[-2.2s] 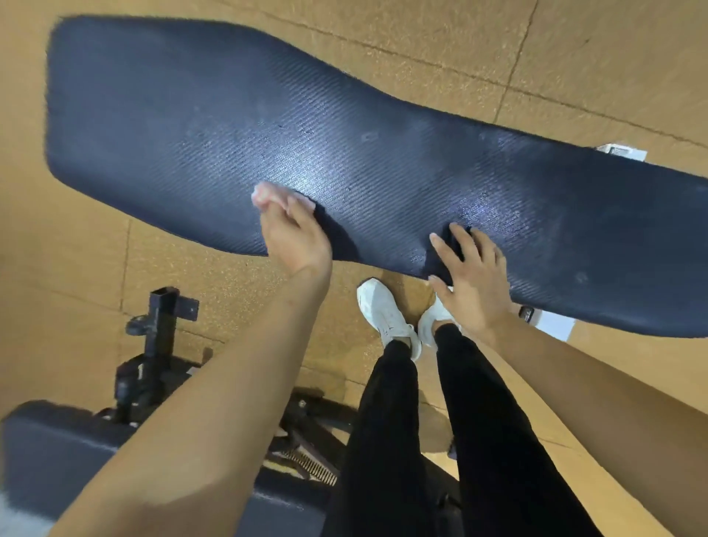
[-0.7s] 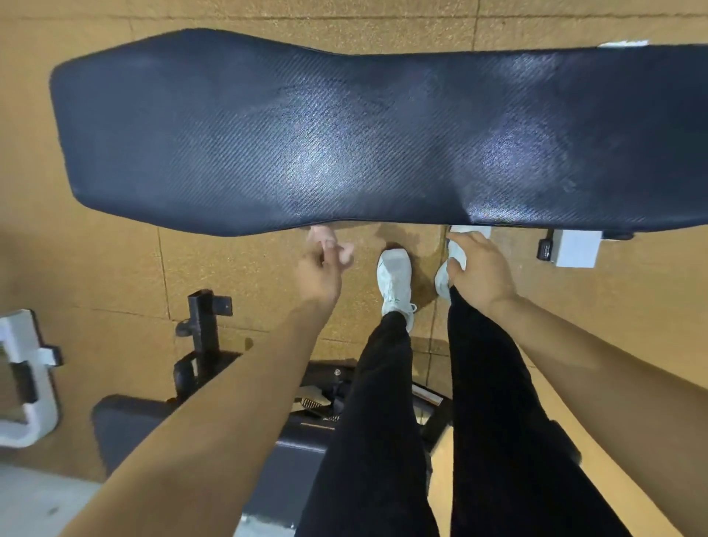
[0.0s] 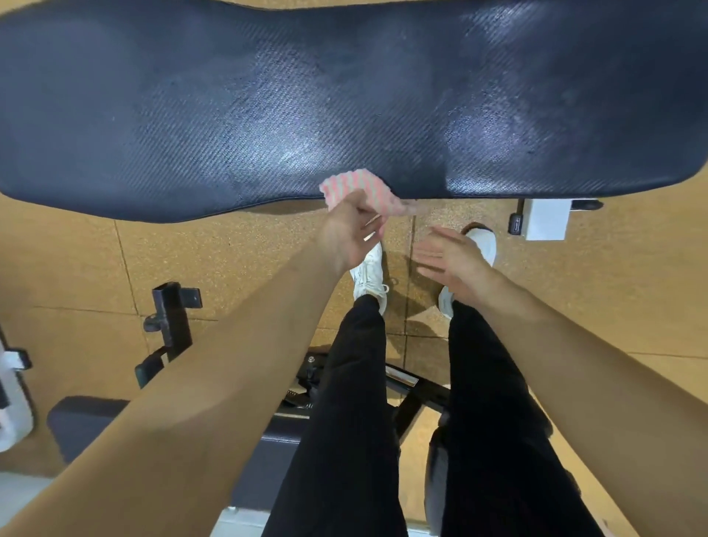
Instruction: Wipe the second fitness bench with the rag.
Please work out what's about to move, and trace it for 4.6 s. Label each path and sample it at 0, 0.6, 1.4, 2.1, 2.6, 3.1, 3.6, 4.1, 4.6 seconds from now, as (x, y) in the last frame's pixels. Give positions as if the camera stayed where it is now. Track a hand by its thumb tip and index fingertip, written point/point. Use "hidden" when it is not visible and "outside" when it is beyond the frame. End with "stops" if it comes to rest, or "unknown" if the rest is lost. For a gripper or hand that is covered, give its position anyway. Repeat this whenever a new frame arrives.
pink striped rag: (361, 190) (393, 186) (553, 178) (645, 172) (705, 133) outside outside (578, 224) outside
left hand: (366, 199)/(380, 206) (335, 219)/(333, 205) (439, 232)/(420, 182) (541, 197)/(533, 145) (548, 206)/(540, 147) (535, 205)/(542, 146) (529, 209)/(538, 162) (517, 221)/(524, 188) outside
right hand: (420, 237)/(420, 231) (395, 184)/(394, 184) (572, 174)/(562, 182) (668, 169)/(668, 179) outside outside (680, 164)/(685, 139) (587, 241)/(586, 212) outside

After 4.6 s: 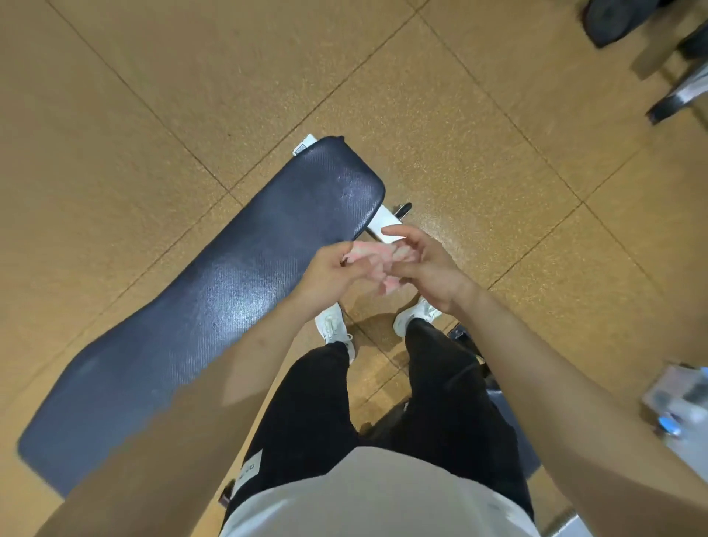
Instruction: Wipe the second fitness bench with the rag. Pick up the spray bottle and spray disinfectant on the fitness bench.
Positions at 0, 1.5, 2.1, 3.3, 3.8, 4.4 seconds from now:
pink striped rag: (378, 261) outside outside outside outside outside
white and teal spray bottle: hidden (695, 414) (695, 414) (695, 414) outside outside
left hand: (376, 260)/(375, 258) outside outside outside outside outside
right hand: (386, 274)/(382, 239) outside outside outside outside outside

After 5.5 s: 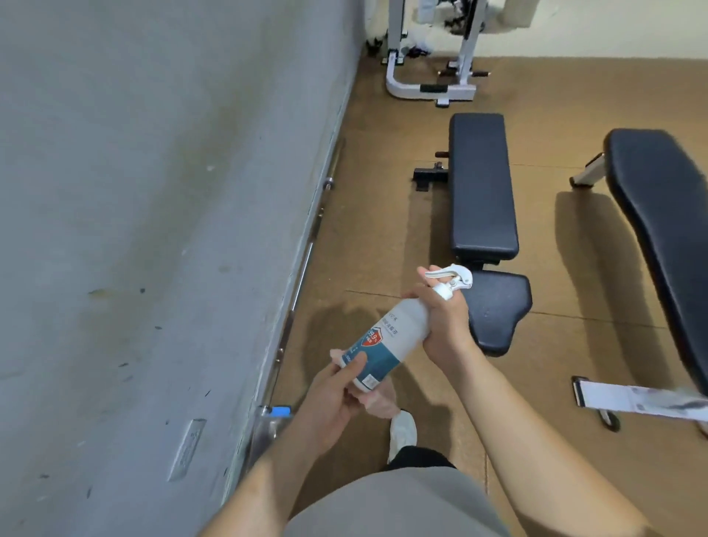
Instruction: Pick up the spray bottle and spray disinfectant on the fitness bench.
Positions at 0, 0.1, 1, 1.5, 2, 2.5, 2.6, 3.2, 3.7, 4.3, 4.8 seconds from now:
pink striped rag: (376, 401) (395, 380) (379, 262) (372, 254) (387, 233) (391, 203) (387, 201) (404, 181) (424, 186) (431, 164) (402, 163)
white and teal spray bottle: (394, 335) (413, 325) (426, 266) (423, 255) (432, 248) (436, 236) (436, 234) (435, 224) (454, 228) (442, 215) (417, 214)
left hand: (365, 360)/(366, 354) (389, 342)/(387, 339) (392, 255)/(392, 258) (392, 239)/(392, 244) (407, 226)/(407, 229) (419, 195)/(411, 209) (415, 194)/(410, 205) (415, 186)/(412, 191) (441, 190)/(438, 194) (435, 169)/(434, 172) (423, 169)/(418, 175)
right hand: (414, 281)/(425, 274) (440, 269)/(448, 269) (446, 202)/(450, 212) (446, 185)/(447, 193) (467, 191)/(475, 191) (486, 191)/(482, 194) (481, 187)/(485, 190) (483, 185)/(479, 188) (507, 194)/(509, 196) (499, 187)/(489, 192) (463, 199)/(455, 207)

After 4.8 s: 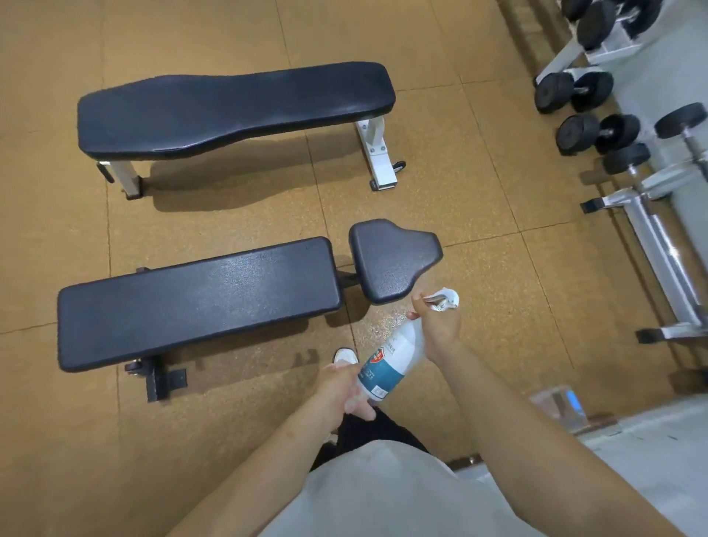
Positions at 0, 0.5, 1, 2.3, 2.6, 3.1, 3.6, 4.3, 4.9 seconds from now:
pink striped rag: (358, 405) (349, 350) (266, 388) (36, 455) (35, 388) outside outside outside outside
white and teal spray bottle: (397, 354) (389, 320) (307, 346) (103, 389) (108, 356) (89, 362) outside (81, 364) (6, 373)
left hand: (368, 367)/(364, 372) (360, 333)/(359, 337) (277, 364)/(274, 372) (37, 422)/(54, 423) (44, 371)/(61, 372) outside/(2, 369) outside (39, 406)/(65, 362) outside
right hand: (410, 296)/(419, 304) (410, 269)/(414, 285) (320, 285)/(329, 293) (138, 319)/(145, 332) (144, 296)/(153, 312) (120, 302)/(126, 319) (46, 317)/(68, 325) (128, 310)/(136, 319) (53, 319)/(74, 319)

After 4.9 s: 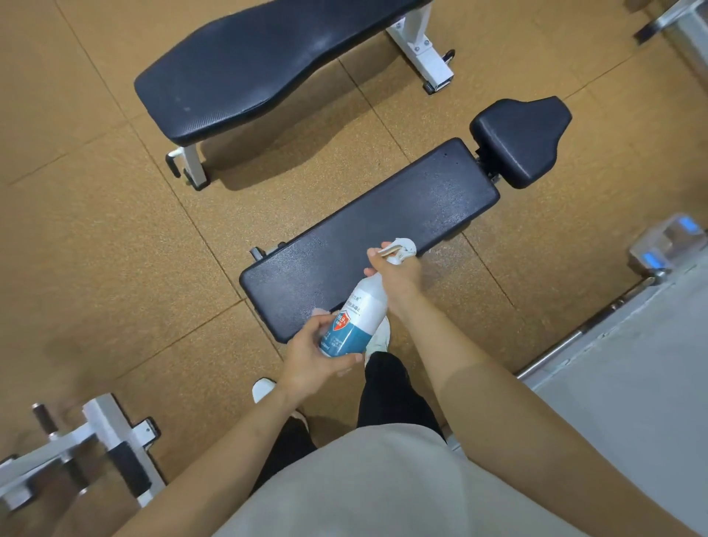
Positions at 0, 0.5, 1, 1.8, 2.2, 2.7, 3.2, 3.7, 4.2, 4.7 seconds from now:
pink striped rag: (320, 314) hidden hidden (91, 373) (37, 378) (37, 307) (101, 253) (154, 208) (99, 183) (29, 205)
white and teal spray bottle: (361, 312) (246, 387) (218, 375) (150, 354) (111, 341) (87, 317) (137, 273) (163, 231) (97, 208) (84, 213)
left hand: (364, 359)/(340, 321) (234, 435)/(225, 394) (207, 428)/(194, 384) (108, 392)/(125, 358) (57, 381)/(88, 346) (29, 361)/(66, 321) (83, 309)/(113, 275) (119, 259)/(161, 237) (41, 221)/(101, 216) (28, 221)/(82, 218)
right hand: (369, 254)/(378, 251) (264, 320)/(273, 326) (231, 304)/(243, 307) (193, 297)/(210, 306) (161, 286)/(179, 296) (146, 260)/(156, 272) (183, 226)/(200, 234) (217, 192)/(209, 200) (162, 179)/(160, 191) (158, 190)/(152, 203)

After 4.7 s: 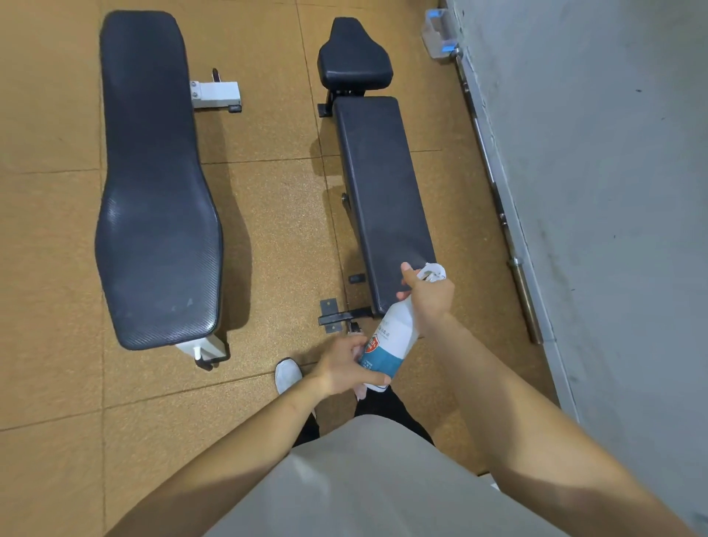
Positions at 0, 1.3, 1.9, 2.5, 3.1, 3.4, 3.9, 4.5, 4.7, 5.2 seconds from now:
white and teal spray bottle: (393, 338) (274, 360) (173, 392) (39, 441) outside outside outside outside outside outside
left hand: (388, 382)/(379, 355) (299, 411)/(279, 386) (195, 445)/(181, 413) (17, 505)/(41, 451) outside outside outside outside outside outside
right hand: (404, 267)/(411, 277) (237, 306)/(247, 299) (135, 329)/(147, 330) (31, 362)/(46, 348) (15, 284)/(29, 293) outside outside outside outside outside

